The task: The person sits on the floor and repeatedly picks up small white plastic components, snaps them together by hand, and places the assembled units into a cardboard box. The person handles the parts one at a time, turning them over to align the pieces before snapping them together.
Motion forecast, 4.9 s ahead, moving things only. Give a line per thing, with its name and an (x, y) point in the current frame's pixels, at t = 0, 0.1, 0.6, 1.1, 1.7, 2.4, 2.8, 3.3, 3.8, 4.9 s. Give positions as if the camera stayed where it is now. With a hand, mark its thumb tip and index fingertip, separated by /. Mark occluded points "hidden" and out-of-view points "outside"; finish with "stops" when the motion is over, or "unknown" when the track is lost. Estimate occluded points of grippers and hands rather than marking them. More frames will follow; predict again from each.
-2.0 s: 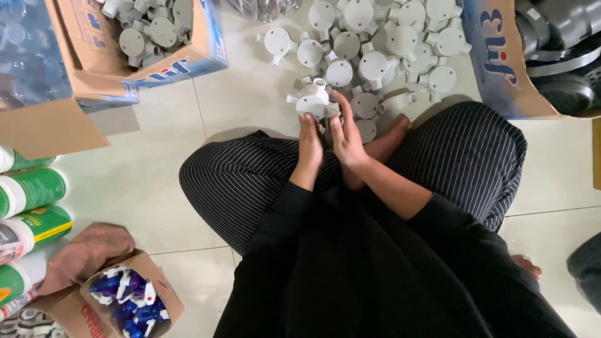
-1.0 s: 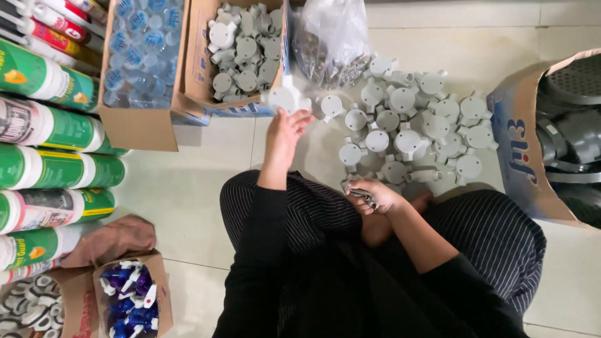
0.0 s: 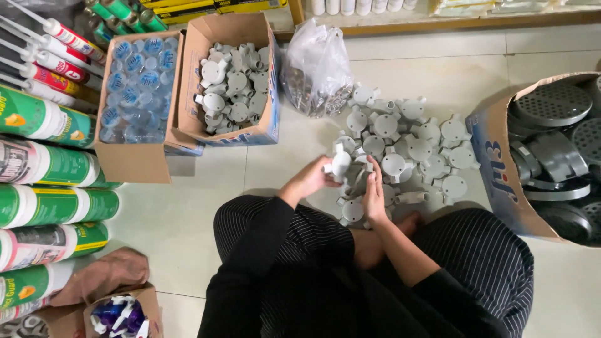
white round plastic junction box: (339, 165) (355, 186) (331, 203) (347, 212) (350, 218) (347, 204) (347, 181) (339, 186) (330, 187) (328, 196)
small folded gray cloth: (361, 180) (364, 186) (339, 208) (361, 198) (369, 198) (371, 199) (368, 187) (362, 192) (357, 186) (345, 200)
left hand: (334, 159)/(343, 162) (350, 183)/(357, 182) (334, 204)/(329, 198) (351, 200)/(344, 199) (345, 201)/(343, 207) (332, 191)/(330, 207) (334, 184)/(341, 201) (330, 173)/(347, 182) (323, 181)/(330, 160) (313, 174)/(325, 194)
right hand: (377, 174)/(374, 157) (377, 179)/(368, 159) (334, 208)/(335, 182) (353, 193)/(352, 196) (365, 174)/(365, 183) (372, 176)/(366, 190) (367, 184)/(368, 180) (357, 187)/(362, 189) (350, 188)/(352, 182) (340, 201)/(341, 183)

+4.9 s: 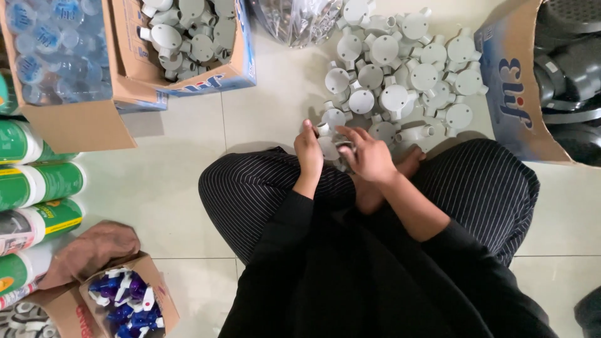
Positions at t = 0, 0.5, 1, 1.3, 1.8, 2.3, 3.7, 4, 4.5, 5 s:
white round plastic junction box: (329, 146) (336, 143) (220, 67) outside stops
white round plastic junction box: (333, 119) (333, 119) (333, 119) (333, 119) (334, 127) (341, 140) (339, 137) (343, 142) (340, 152) (347, 149)
small folded gray cloth: (345, 146) (354, 137) (352, 147) (369, 130) (360, 117) (355, 125) (349, 143) (361, 137) (353, 145) (359, 131)
left hand: (306, 119)/(321, 141) (333, 132)/(331, 135) (201, 78)/(222, 62) (320, 96)/(302, 82) (335, 116)/(338, 118) (360, 143)/(346, 129) (331, 123)/(330, 121) (343, 130)/(351, 135) (331, 131)/(337, 115) (359, 145)/(358, 124)
right hand: (339, 147)/(339, 126) (353, 136)/(356, 128) (351, 127)/(341, 135) (372, 112)/(360, 118) (370, 116)/(370, 97) (353, 129)/(355, 119) (344, 144)/(342, 118) (354, 134)/(356, 126) (355, 139)/(338, 119) (354, 129)/(354, 122)

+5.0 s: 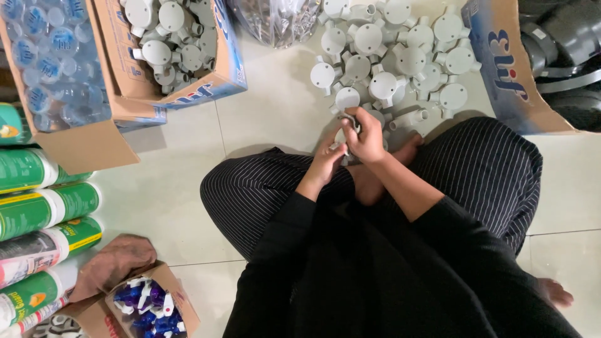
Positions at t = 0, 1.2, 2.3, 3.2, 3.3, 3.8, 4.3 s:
white round plastic junction box: (340, 141) (333, 126) (343, 140) (264, 74) (191, 38) (155, 41) (155, 41)
white round plastic junction box: (345, 146) (345, 146) (345, 146) (345, 146) (345, 146) (350, 145) (333, 120)
small folded gray cloth: (349, 121) (338, 128) (366, 116) (374, 112) (372, 111) (363, 111) (339, 123)
left hand: (349, 135)/(347, 114) (322, 116)/(334, 115) (351, 129)/(351, 127) (218, 91)/(258, 68) (206, 79)/(234, 52) (355, 157)/(350, 126) (332, 111)/(340, 100)
right hand: (344, 120)/(344, 113) (334, 135)/(334, 103) (364, 109)/(358, 108) (385, 94)/(366, 98) (381, 92)/(361, 96) (375, 94)/(373, 85) (335, 126)/(336, 99)

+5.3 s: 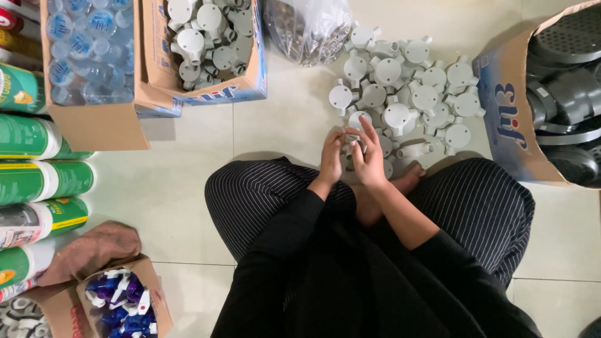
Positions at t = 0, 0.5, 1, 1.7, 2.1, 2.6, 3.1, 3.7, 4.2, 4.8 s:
white round plastic junction box: (349, 144) (345, 153) (353, 158) (367, 138) (359, 138) (357, 141) (359, 147) (351, 151) (343, 153) (189, 38)
small folded gray cloth: (357, 143) (350, 155) (367, 142) (397, 135) (365, 147) (391, 126) (382, 138) (359, 151) (369, 136) (410, 125)
left hand: (338, 139)/(353, 136) (340, 133)/(346, 146) (344, 144)/(354, 142) (362, 146)/(366, 137) (351, 139)/(358, 124) (361, 135)/(349, 123) (362, 138)/(360, 138) (348, 133)/(360, 137) (337, 136)/(343, 143) (358, 164)/(343, 146)
right hand: (356, 141)/(347, 129) (343, 152)/(339, 141) (355, 131)/(356, 131) (391, 130)/(392, 138) (353, 151)/(363, 120) (393, 121)/(377, 121) (377, 134)/(385, 146) (346, 155)/(357, 123) (362, 135)/(369, 135) (424, 106)/(406, 111)

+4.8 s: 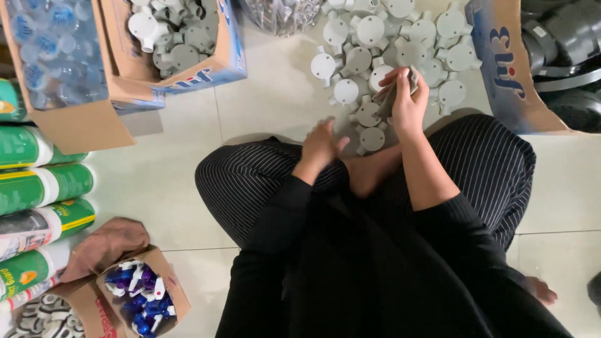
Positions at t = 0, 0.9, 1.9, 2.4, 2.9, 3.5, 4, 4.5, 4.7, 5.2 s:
white round plastic junction box: (372, 139) (343, 131) (337, 123) (336, 134) (347, 138) (335, 130) (344, 132) (337, 140) (339, 135) (332, 105)
small folded gray cloth: (394, 91) (348, 124) (371, 98) (350, 124) (369, 108) (343, 129) (360, 115) (353, 124) (357, 113) (349, 120)
left hand: (349, 137)/(333, 121) (340, 128)/(336, 120) (334, 108)/(332, 107) (334, 113)/(344, 132) (346, 128)/(353, 136) (325, 114)/(338, 106) (350, 131)/(348, 116) (341, 129)/(349, 142) (348, 127)/(347, 136) (312, 112)/(305, 109)
right hand: (407, 69)/(389, 77) (336, 100)/(336, 119) (363, 94)/(359, 103) (339, 125)/(343, 115) (363, 99)/(372, 117) (344, 123)/(333, 111) (354, 107)/(355, 110) (343, 122)/(360, 130) (349, 109)/(367, 124) (364, 104)/(352, 98)

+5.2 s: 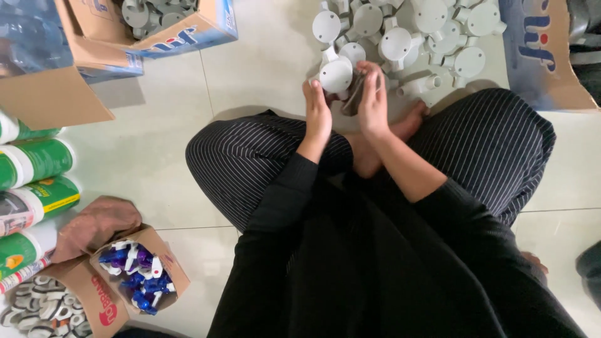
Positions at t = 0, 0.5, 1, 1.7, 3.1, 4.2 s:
white round plastic junction box: (335, 74) (339, 85) (343, 116) outside hidden hidden
white round plastic junction box: hidden hidden hidden hidden (352, 37) (348, 117)
small folded gray cloth: (355, 93) (370, 71) (355, 93) (364, 85) (399, 65) (379, 103)
left hand: (313, 83)/(305, 78) (332, 74)/(323, 75) (341, 86)/(347, 91) (200, 29)/outside (365, 22)/(338, 39) (320, 87)/(346, 97)
right hand: (374, 75)/(359, 66) (358, 66)/(363, 81) (347, 86)/(346, 94) (360, 62)/(357, 78) (417, 33)/(397, 46) (403, 79)/(371, 68)

